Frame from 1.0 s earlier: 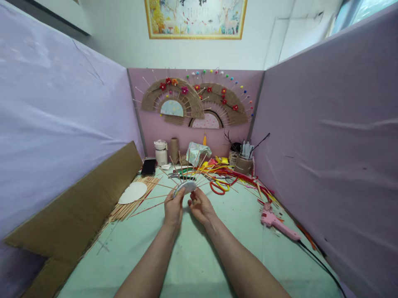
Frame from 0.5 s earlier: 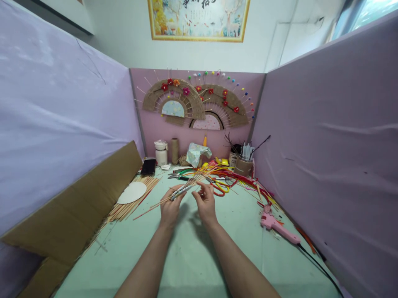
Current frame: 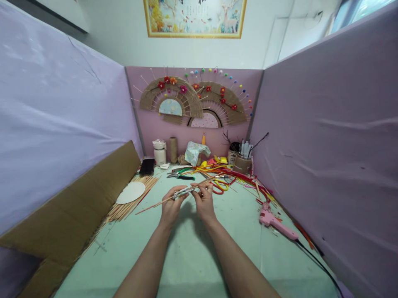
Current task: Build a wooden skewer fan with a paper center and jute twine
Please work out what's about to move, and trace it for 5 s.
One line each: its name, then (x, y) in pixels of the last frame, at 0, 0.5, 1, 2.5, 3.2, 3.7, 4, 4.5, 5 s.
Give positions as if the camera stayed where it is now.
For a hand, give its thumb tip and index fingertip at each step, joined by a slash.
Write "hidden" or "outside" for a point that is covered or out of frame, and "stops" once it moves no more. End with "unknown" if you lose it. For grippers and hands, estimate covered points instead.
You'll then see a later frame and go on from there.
left hand: (188, 192)/(186, 188) (188, 193)/(186, 190) (190, 192)/(189, 185) (183, 188)/(183, 200) (186, 191)/(184, 200) (184, 189)/(184, 199) (180, 187)/(182, 196) (181, 189)/(183, 193) (182, 190)/(183, 191)
right hand: (193, 189)/(191, 184) (192, 189)/(190, 185) (194, 188)/(193, 185) (191, 190)/(194, 204) (189, 193)/(193, 202) (193, 190)/(194, 202) stops

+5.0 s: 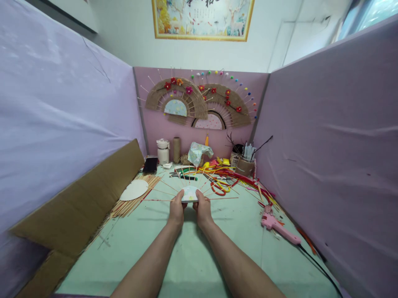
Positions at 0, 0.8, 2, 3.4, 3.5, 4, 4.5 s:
wooden skewer fan with semicircular paper center: (190, 195) (192, 192) (183, 195) (175, 191) (176, 191) (187, 193) (181, 193)
right hand: (197, 190)/(199, 202) (200, 188)/(200, 201) (184, 197)/(187, 198) (178, 208)/(181, 189) (180, 207)/(183, 188) (189, 204)/(191, 189) (185, 204)/(184, 187)

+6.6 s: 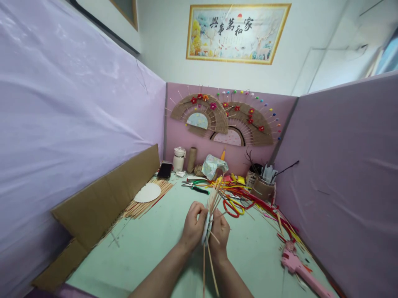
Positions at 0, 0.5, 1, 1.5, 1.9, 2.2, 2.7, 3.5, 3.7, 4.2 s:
wooden skewer fan with semicircular paper center: (207, 227) (203, 236) (203, 235) (203, 235) (203, 233) (204, 219) (202, 205) (199, 202) (197, 203) (196, 206)
left hand: (207, 206)/(205, 216) (200, 206)/(199, 221) (200, 208)/(201, 222) (203, 208)/(202, 223) (204, 206)/(203, 220) (202, 204)/(202, 212) (204, 207)/(200, 199) (196, 200)/(195, 197) stops
right hand: (215, 209)/(210, 219) (211, 213)/(207, 228) (210, 215)/(207, 231) (210, 215)/(207, 230) (211, 212)/(207, 227) (212, 207)/(209, 217) (208, 210)/(205, 207) (209, 206)/(208, 208) (207, 206)/(207, 207) (207, 208)/(206, 206)

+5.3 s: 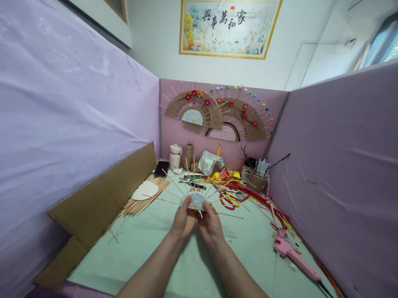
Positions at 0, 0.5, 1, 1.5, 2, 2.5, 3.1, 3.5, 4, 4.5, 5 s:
wooden skewer fan with semicircular paper center: (196, 201) (196, 201) (188, 194) (192, 200) (193, 200) (195, 202) (197, 203) (187, 196) (193, 208) (199, 221) (199, 222)
left hand: (193, 195)/(193, 192) (189, 192)/(195, 191) (179, 189)/(185, 187) (197, 197)/(195, 191) (199, 198)/(198, 194) (203, 203)/(201, 192) (207, 207)/(204, 192) (191, 194)/(198, 194) (193, 203)/(197, 206) (205, 234)/(211, 236) (213, 216)/(209, 199)
right hand: (203, 200)/(203, 200) (202, 201)/(200, 198) (197, 205)/(199, 204) (201, 205)/(203, 191) (201, 205)/(203, 191) (200, 213)/(203, 194) (198, 212)/(202, 193) (188, 215)/(193, 194) (194, 205)/(192, 209) (218, 197)/(208, 199) (230, 197)/(219, 198)

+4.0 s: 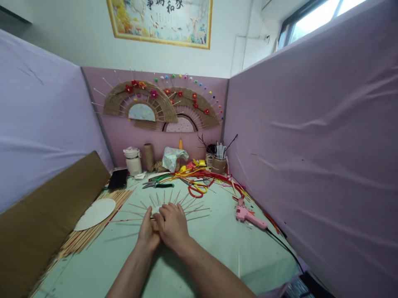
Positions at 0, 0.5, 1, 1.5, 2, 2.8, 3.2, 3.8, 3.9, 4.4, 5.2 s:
wooden skewer fan with semicircular paper center: (160, 214) (166, 226) stops
left hand: (157, 209)/(160, 212) (170, 239)/(178, 237) (181, 214)/(176, 198) (181, 217)/(177, 200) (181, 216)/(179, 199) (186, 215)/(177, 202) (139, 196)/(145, 190) (130, 200)/(136, 197) (130, 199)/(137, 197) (131, 199)/(138, 196) (147, 195)/(148, 197)
right hand: (156, 213)/(155, 217) (178, 196)/(170, 200) (189, 192)/(180, 196) (183, 195)/(175, 200) (177, 199)/(168, 209) (192, 203)/(179, 211) (206, 208)/(196, 216) (193, 220)/(187, 233) (174, 245)/(169, 253) outside outside/(159, 288)

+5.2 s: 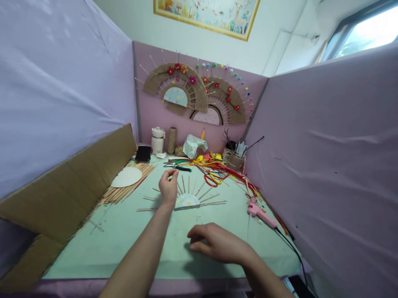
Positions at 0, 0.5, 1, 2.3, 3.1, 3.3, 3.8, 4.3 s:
left hand: (177, 170)/(177, 172) (189, 175)/(190, 180) (198, 185)/(200, 186) (199, 200)/(200, 202) (200, 199)/(202, 202) (208, 205)/(210, 209) (214, 215)/(213, 220) (214, 216)/(212, 221)
right hand: (192, 249)/(186, 242) (186, 237)/(183, 236) (186, 238)/(185, 234) (186, 240)/(186, 234) (186, 240)/(183, 231) (186, 241)/(182, 234) (210, 256)/(197, 240) (208, 160)/(212, 166)

